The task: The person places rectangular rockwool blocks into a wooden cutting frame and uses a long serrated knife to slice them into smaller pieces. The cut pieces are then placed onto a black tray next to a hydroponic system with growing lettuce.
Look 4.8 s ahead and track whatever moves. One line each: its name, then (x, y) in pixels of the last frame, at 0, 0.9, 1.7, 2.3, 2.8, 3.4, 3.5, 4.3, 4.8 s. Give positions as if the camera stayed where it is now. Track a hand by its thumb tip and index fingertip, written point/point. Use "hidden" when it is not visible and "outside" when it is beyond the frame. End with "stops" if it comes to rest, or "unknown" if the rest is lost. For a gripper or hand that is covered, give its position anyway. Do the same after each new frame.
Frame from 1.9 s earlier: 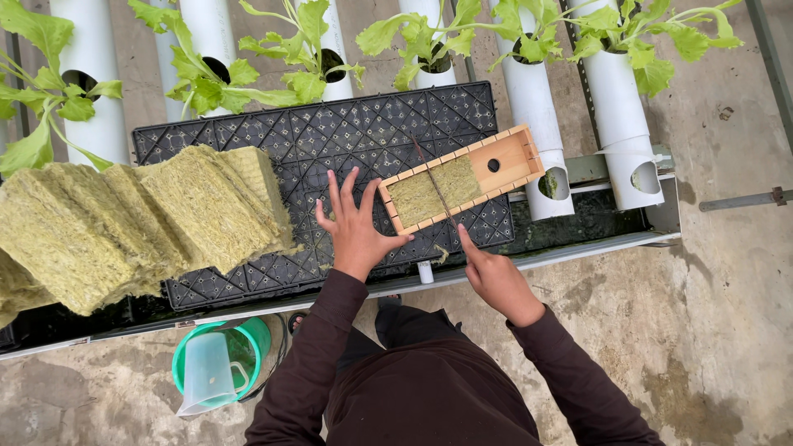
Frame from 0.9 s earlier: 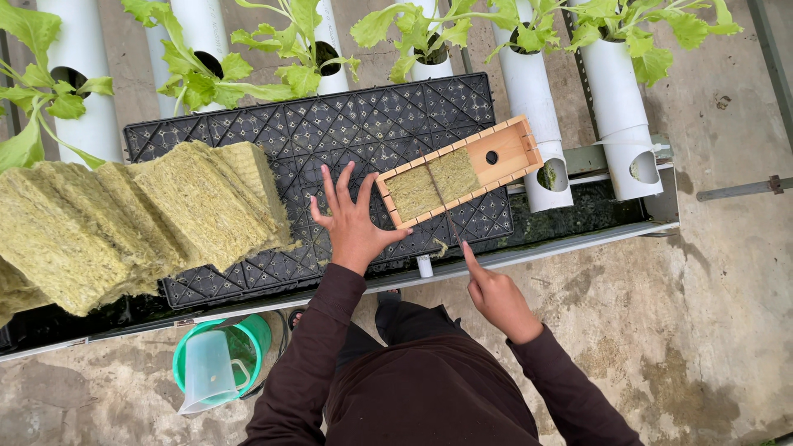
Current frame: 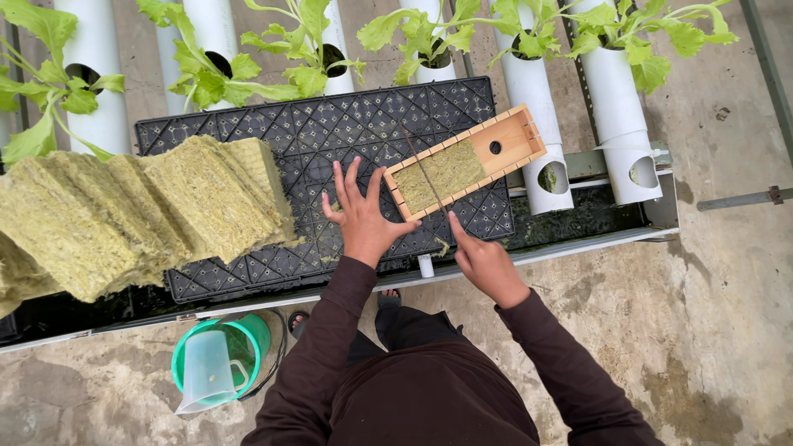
wooden slotted cutting frame: (465, 162) (465, 162) (465, 163) (463, 164) (464, 164) (452, 153) (439, 148) (431, 150) (430, 151)
long serrated saw blade: (432, 190) (433, 195) (475, 242) (419, 200) (438, 235) (530, 218) (528, 209) (431, 151) (426, 154)
left hand: (420, 219)/(383, 170) (420, 218)/(383, 169) (421, 225)/(386, 172) (417, 222)/(382, 171) (418, 220)/(383, 170) (424, 226)/(378, 191) (429, 227)/(375, 202) (393, 224)/(392, 207) (393, 224)/(389, 204)
right hand: (463, 250)/(448, 218) (469, 259)/(453, 226) (498, 305)/(489, 276) (448, 251)/(432, 219) (471, 295)/(455, 265) (526, 285)/(530, 258) (516, 270)/(523, 241) (426, 197)/(431, 164) (418, 196)/(427, 160)

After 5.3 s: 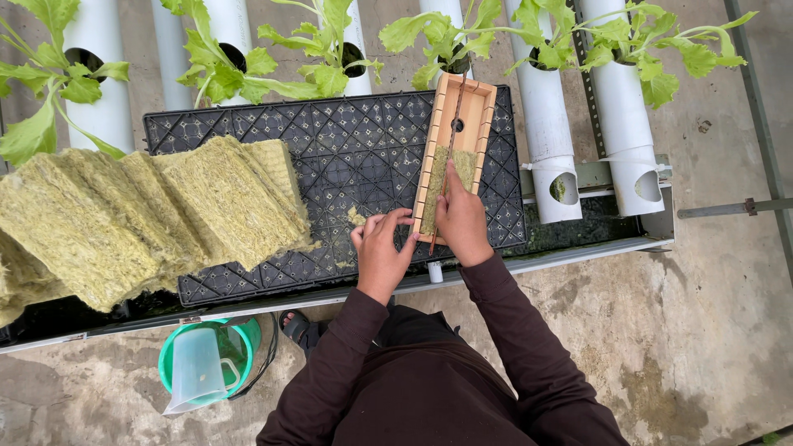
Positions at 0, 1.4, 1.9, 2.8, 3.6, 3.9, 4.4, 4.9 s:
wooden slotted cutting frame: (454, 160) (452, 163) (458, 165) (460, 165) (463, 163) (464, 164) (471, 168) (477, 169)
long serrated saw blade: (449, 162) (450, 162) (451, 173) (471, 154) (466, 168) (466, 170) (466, 189) (545, 232)
rectangular rockwool block: (444, 183) (444, 183) (444, 183) (444, 183) (444, 183) (444, 183) (444, 183) (461, 196)
left hand: (414, 233)/(409, 213) (413, 232)/(406, 217) (414, 233)/(410, 226) (414, 234)/(411, 229) (415, 232)/(413, 230) (414, 231)/(411, 229) (414, 232)/(411, 234) (448, 224)/(440, 194)
right hand: (442, 198)/(449, 165) (452, 170)/(453, 176) (450, 186)/(452, 192) (472, 172)/(472, 179) (468, 175)/(467, 182) (465, 180)/(465, 187) (462, 204)/(463, 216) (538, 243)/(525, 251)

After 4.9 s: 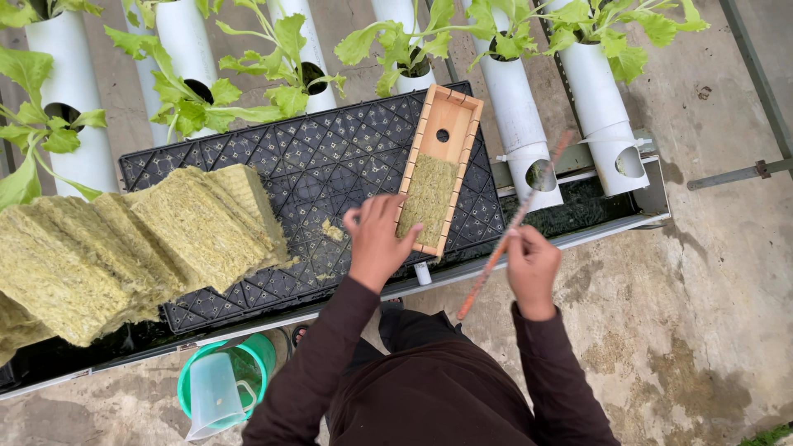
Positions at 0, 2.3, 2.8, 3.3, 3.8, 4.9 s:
long serrated saw blade: (517, 223) hidden hidden hidden (329, 212) (432, 165)
rectangular rockwool block: (429, 198) outside outside stops
left hand: (419, 227)/(406, 199) outside outside outside (340, 291)/(341, 271) (254, 222)/(156, 221)

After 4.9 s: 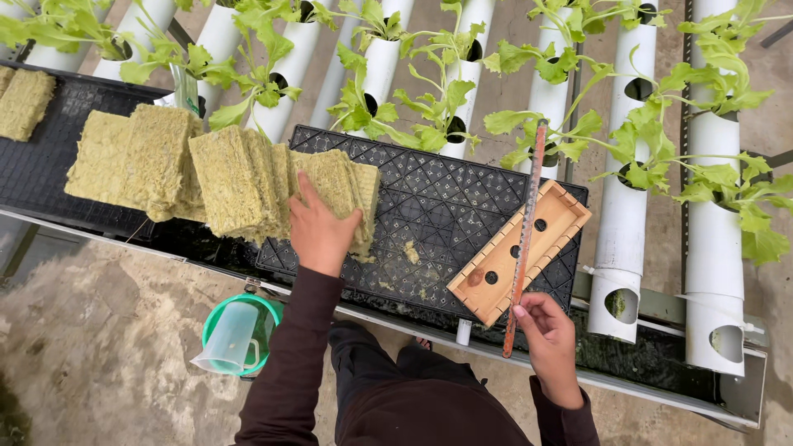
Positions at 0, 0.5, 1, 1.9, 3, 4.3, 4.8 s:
long serrated saw blade: (525, 238) (579, 252) (653, 304) (652, 302) (659, 315) (556, 252) (519, 242)
rectangular rockwool block: (325, 192) (379, 221) (525, 244) (543, 233) (540, 228) (530, 234) (541, 231)
left hand: (360, 210)/(297, 173) (363, 245)/(387, 212) (534, 277)/(508, 216) (544, 261)/(565, 217) (566, 259)/(569, 222) (499, 275)/(504, 219) (499, 239)/(508, 217)
right hand: (517, 308)/(518, 308) (557, 317)/(560, 317) (610, 361)/(613, 361) (610, 357)/(614, 356) (617, 368)/(619, 368) (527, 303)/(527, 301) (507, 294)/(508, 297)

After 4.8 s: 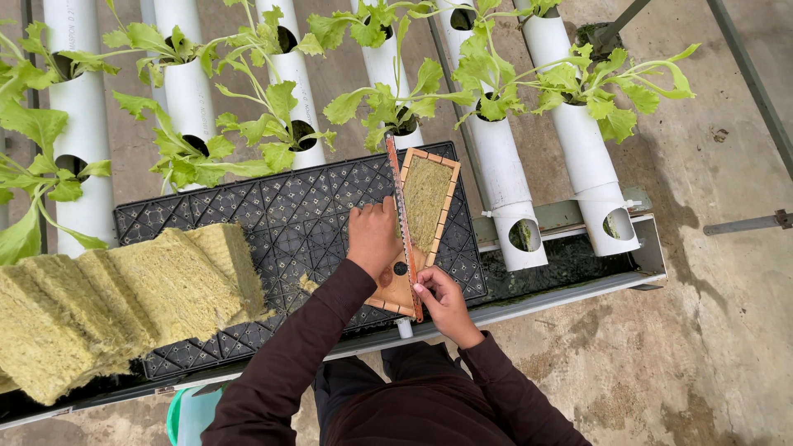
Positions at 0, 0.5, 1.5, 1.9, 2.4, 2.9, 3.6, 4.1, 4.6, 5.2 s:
wooden slotted cutting frame: (410, 233) (411, 233) (369, 235) (367, 238) (367, 237) (364, 240) stops
long serrated saw blade: (404, 228) (449, 210) (438, 199) (435, 211) (447, 232) (493, 304) (418, 218) (422, 220) (432, 244) (493, 306)
rectangular rockwool block: (424, 202) (418, 205) (395, 226) stops
left hand: (388, 230)/(386, 204) (431, 285)/(374, 240) (364, 281)/(322, 226) (377, 276)/(324, 225) stops
right hand: (415, 283)/(416, 286) (461, 267)/(457, 259) (460, 256)/(451, 229) (463, 263)/(448, 237) (477, 291)/(460, 255) (515, 359)/(503, 316) (448, 273)/(431, 237) (450, 278)/(433, 241) (460, 299)/(443, 262) (513, 366)/(504, 331)

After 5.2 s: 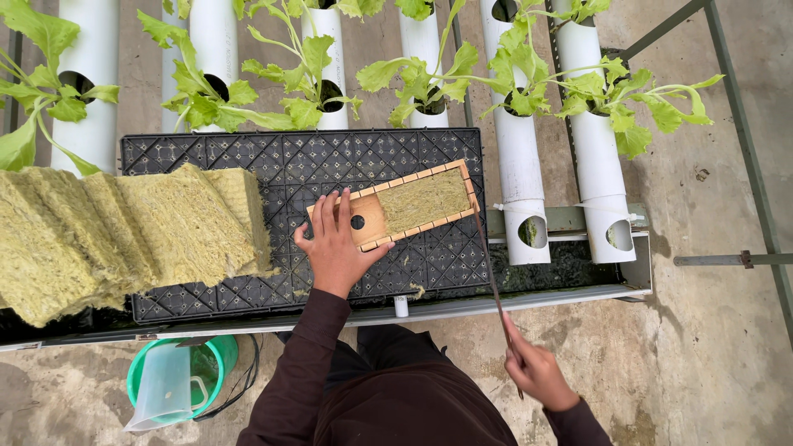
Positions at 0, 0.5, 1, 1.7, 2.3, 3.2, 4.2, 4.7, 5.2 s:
wooden slotted cutting frame: (393, 207) (394, 209) (395, 206) (393, 207) (397, 204) (398, 207) (398, 208) (398, 210) (422, 215)
long serrated saw blade: (496, 295) (428, 209) (433, 210) (466, 305) (419, 210) (469, 293) (410, 223) (430, 274) (495, 247)
left hand: (393, 244)/(345, 190) (389, 246)/(349, 191) (393, 244)/(349, 190) (395, 242)/(346, 190) (395, 243)/(349, 193) (400, 241)/(348, 192) (395, 245)/(353, 193) (400, 243)/(348, 193) (375, 249)/(371, 232)
right hand: (506, 355)/(504, 320) (446, 260)/(435, 224) (453, 272)/(443, 234) (482, 357)/(476, 320) (435, 261)/(423, 226) (478, 348)/(476, 317) (430, 284)/(419, 245) (452, 338)/(443, 299) (486, 303)/(496, 273)

